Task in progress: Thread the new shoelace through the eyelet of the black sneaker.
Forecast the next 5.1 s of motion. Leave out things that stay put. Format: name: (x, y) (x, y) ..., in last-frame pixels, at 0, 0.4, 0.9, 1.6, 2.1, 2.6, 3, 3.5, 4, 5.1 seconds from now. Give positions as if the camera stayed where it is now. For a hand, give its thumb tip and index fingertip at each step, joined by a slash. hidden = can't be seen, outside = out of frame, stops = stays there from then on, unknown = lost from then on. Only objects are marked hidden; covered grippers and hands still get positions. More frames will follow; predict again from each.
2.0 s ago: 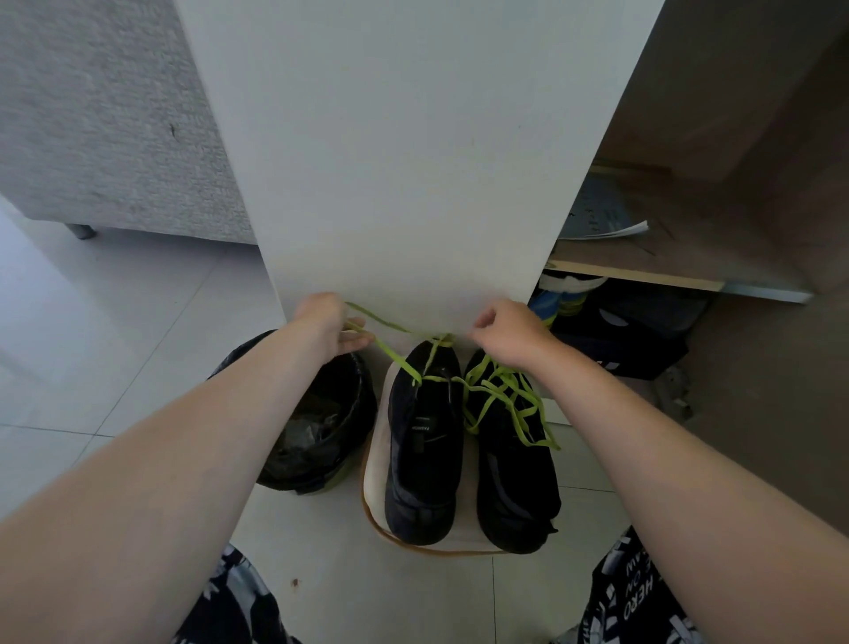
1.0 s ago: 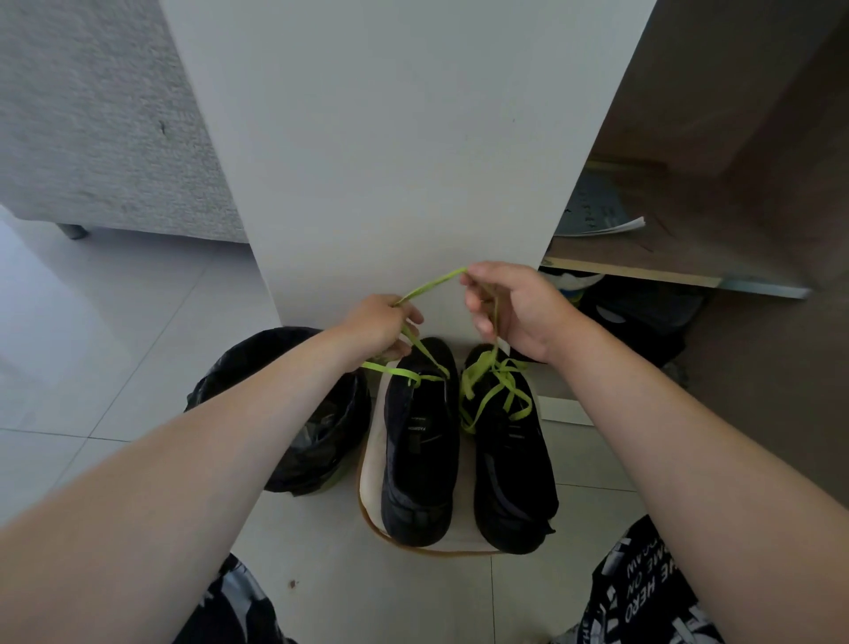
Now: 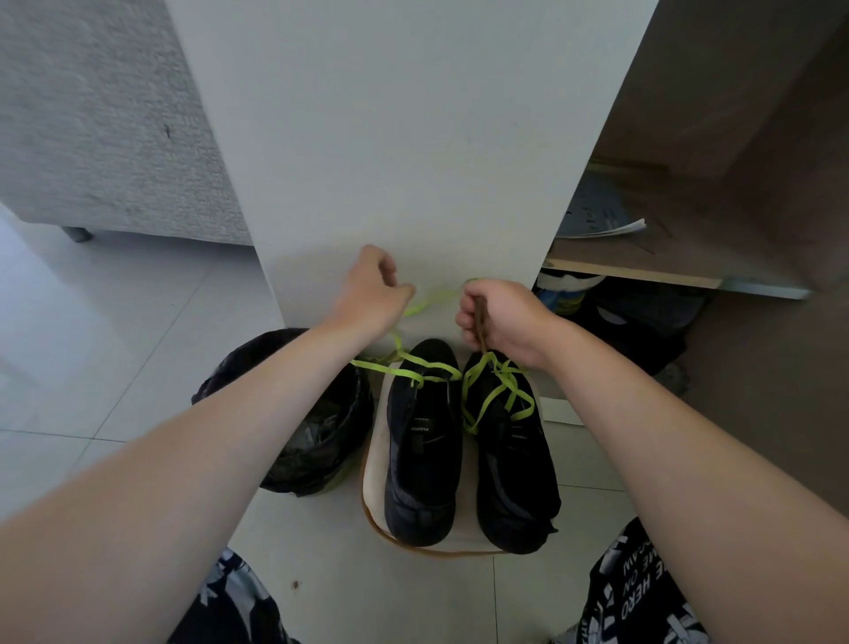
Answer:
neon green shoelace: (405, 352) (423, 355) (422, 371) (442, 358) (438, 357) (440, 356) (440, 357) (442, 357) (433, 352) (416, 375)
left hand: (409, 287)/(397, 272) (459, 314)/(461, 321) (454, 317)/(435, 353) (456, 380)/(439, 391) (453, 386)/(442, 386) (449, 385)/(446, 389) (444, 388)/(444, 391) (438, 388)/(446, 404) (417, 380)/(423, 396) (406, 363)/(375, 373)
right hand: (463, 292)/(466, 310) (465, 274)/(426, 277) (455, 340)/(419, 330) (463, 337)/(468, 364) (463, 373)/(456, 378) (464, 379)/(462, 386) (459, 382)/(458, 386) (459, 387)/(456, 386) (443, 398)/(441, 371) (445, 399)/(437, 380)

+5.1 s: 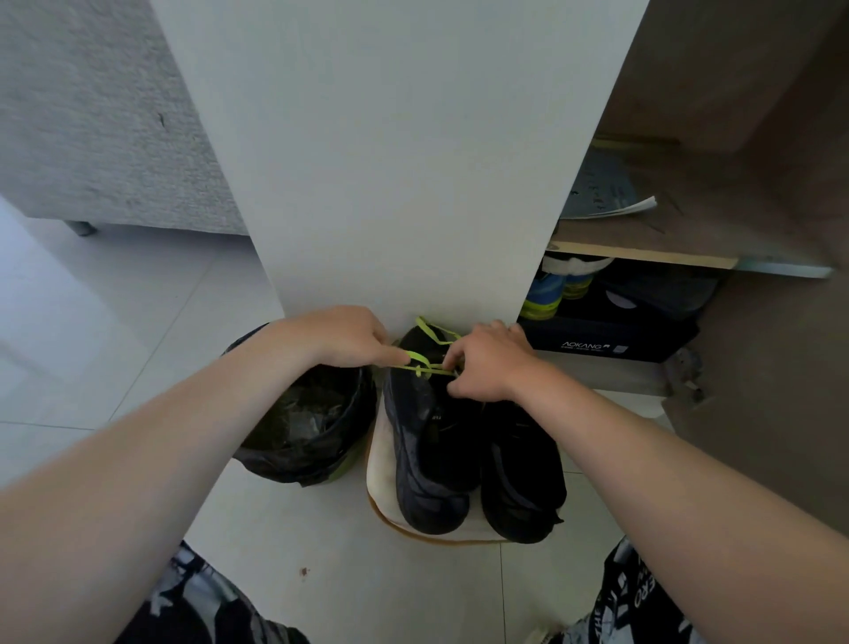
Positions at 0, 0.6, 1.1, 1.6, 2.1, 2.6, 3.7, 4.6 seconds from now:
neon green shoelace: (417, 364) (413, 362) (382, 319) (391, 337) (406, 352) (416, 364) (450, 358) (456, 368)
left hand: (406, 352)/(374, 363) (400, 336)/(383, 342) (351, 262)/(362, 263) (383, 292)/(362, 309) (381, 330)/(371, 348) (372, 380)/(392, 380) (411, 365)/(398, 381) (468, 366)/(444, 356)
right hand: (446, 388)/(438, 369) (443, 385)/(437, 369) (449, 384)/(442, 368) (445, 387)/(438, 361) (456, 363)/(448, 364) (446, 352)/(451, 359) (490, 305)/(497, 309) (454, 368)/(453, 369)

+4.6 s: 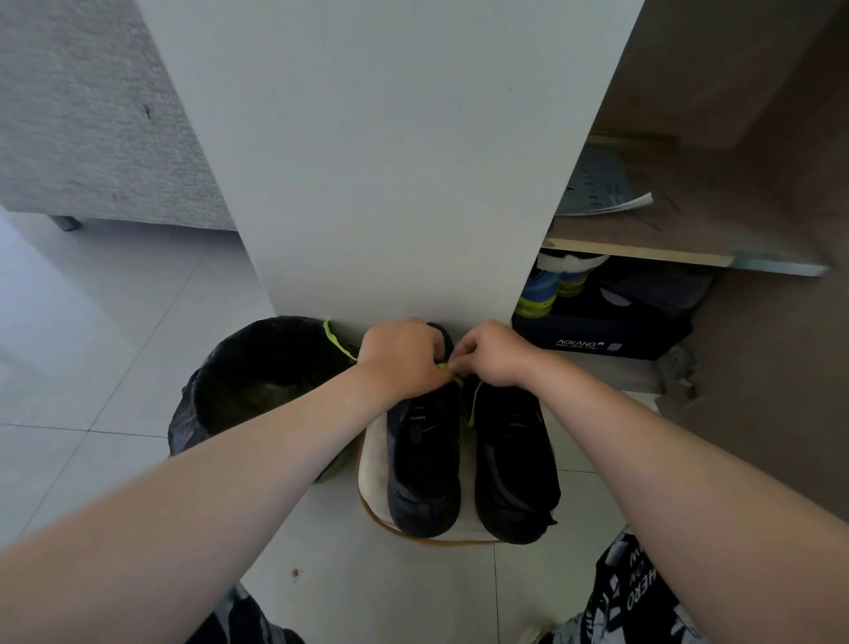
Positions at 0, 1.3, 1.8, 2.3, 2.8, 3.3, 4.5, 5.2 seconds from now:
neon green shoelace: (450, 368) (449, 364) (442, 370) (448, 345) (430, 369) (425, 372) (389, 338) (404, 366)
left hand: (462, 365)/(438, 355) (443, 368)/(449, 368) (435, 354)/(441, 356) (440, 369)/(440, 370) (419, 366)/(419, 359) (399, 370)/(404, 375) (331, 327)/(330, 346) (428, 313)/(404, 345)
right hand: (448, 367)/(447, 368) (451, 361)/(452, 376) (444, 362)/(445, 363) (459, 323)/(463, 339) (463, 339)/(446, 323) (439, 387)/(443, 372) (463, 335)/(449, 285) (417, 349)/(390, 292)

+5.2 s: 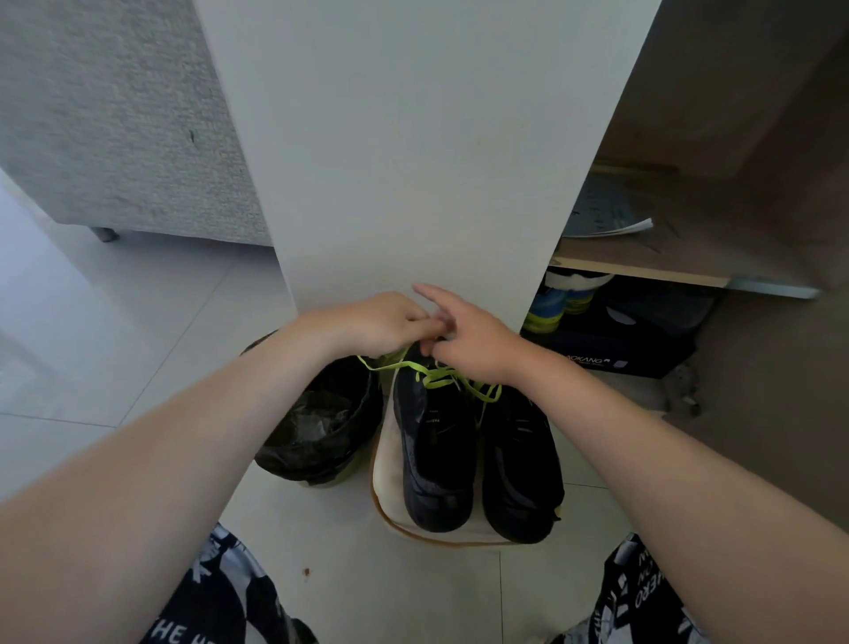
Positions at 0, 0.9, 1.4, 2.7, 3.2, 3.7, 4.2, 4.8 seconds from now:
neon green shoelace: (422, 369) (418, 365) (422, 369) (412, 365) (401, 354) (409, 358) (403, 366) (398, 351)
left hand: (444, 321)/(423, 349) (402, 399)/(413, 395) (402, 399)/(409, 396) (409, 395)/(415, 396) (406, 389)/(409, 392) (402, 375)/(405, 384) (370, 331)/(378, 326) (390, 309)/(390, 319)
right hand: (434, 354)/(410, 302) (419, 358)/(424, 370) (436, 354)/(427, 361) (427, 382)/(428, 393) (417, 388)/(412, 357) (413, 405)/(405, 376) (426, 407)/(422, 380) (421, 406)/(418, 380)

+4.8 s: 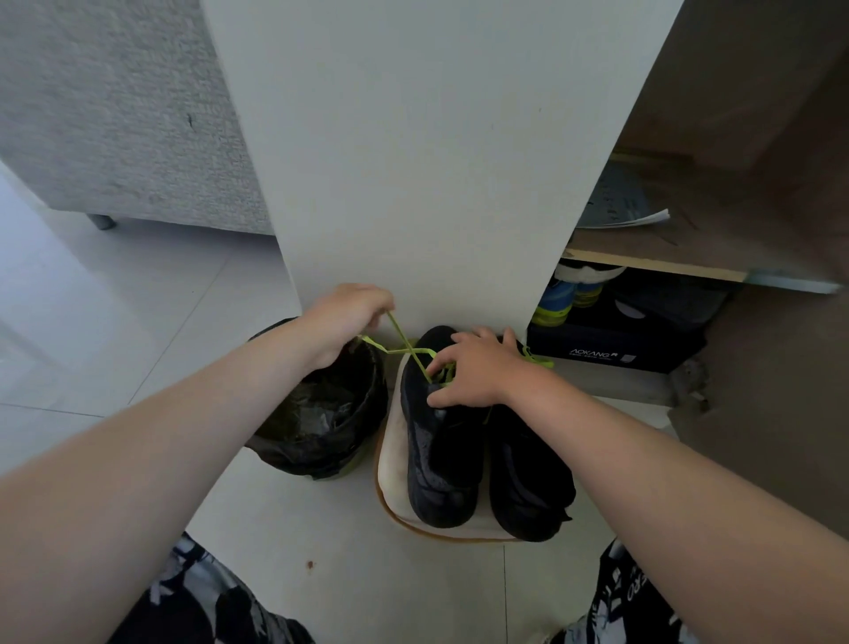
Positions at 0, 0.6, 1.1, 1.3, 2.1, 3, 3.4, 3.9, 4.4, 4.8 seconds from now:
neon green shoelace: (405, 345) (420, 365) (383, 366) (397, 374) (412, 362) (410, 366) (421, 352) (415, 340) (426, 331) (420, 366)
left hand: (397, 302)/(396, 312) (419, 372)/(390, 378) (353, 347)/(347, 355) (381, 376)/(378, 375) (416, 381)/(403, 395) (378, 367)/(390, 371) (416, 351)/(404, 353) (422, 272)/(433, 267) (355, 321)/(358, 344) (482, 299)/(475, 321)
right hand: (428, 401)/(424, 374) (428, 403)/(423, 374) (424, 398)/(419, 367) (452, 374)/(443, 346) (407, 406)/(407, 370) (427, 354)/(431, 342) (441, 343)/(443, 358) (445, 290)/(420, 311) (488, 327)/(489, 342) (450, 323)/(452, 340)

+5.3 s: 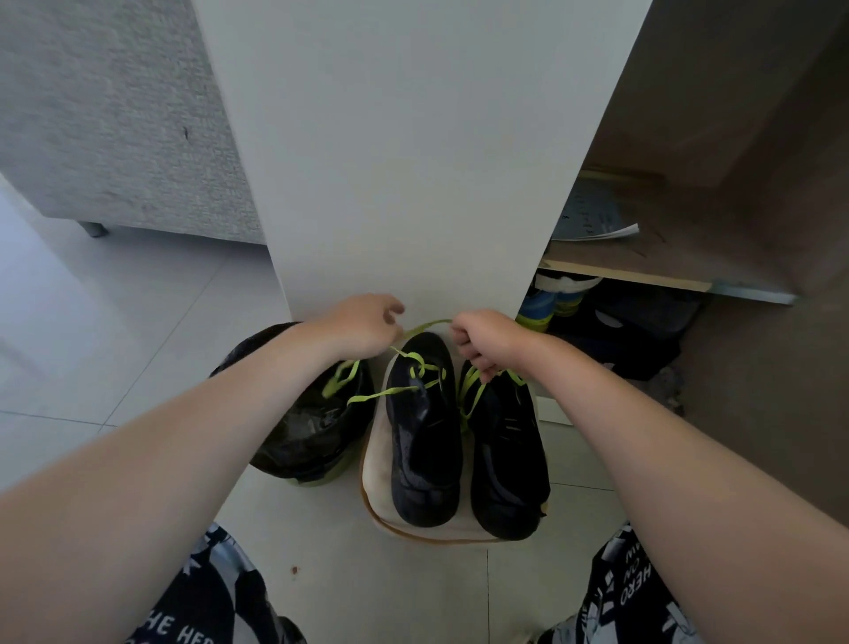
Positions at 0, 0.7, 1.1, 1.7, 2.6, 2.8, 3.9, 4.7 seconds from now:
neon green shoelace: (406, 359) (409, 378) (400, 391) (451, 382) (460, 382) (460, 376) (472, 355) (471, 359)
left hand: (399, 330)/(407, 320) (416, 335)/(422, 352) (435, 372)/(436, 381) (441, 378)/(441, 394) (467, 391)/(456, 383) (458, 395)/(451, 381) (453, 401)/(447, 382) (454, 401)/(452, 381)
right hand: (459, 334)/(465, 336) (450, 386)/(465, 393) (458, 389)/(455, 390) (460, 388)/(455, 388) (467, 384)/(461, 393) (484, 363)/(477, 366) (488, 305)/(482, 309) (512, 328)/(529, 341)

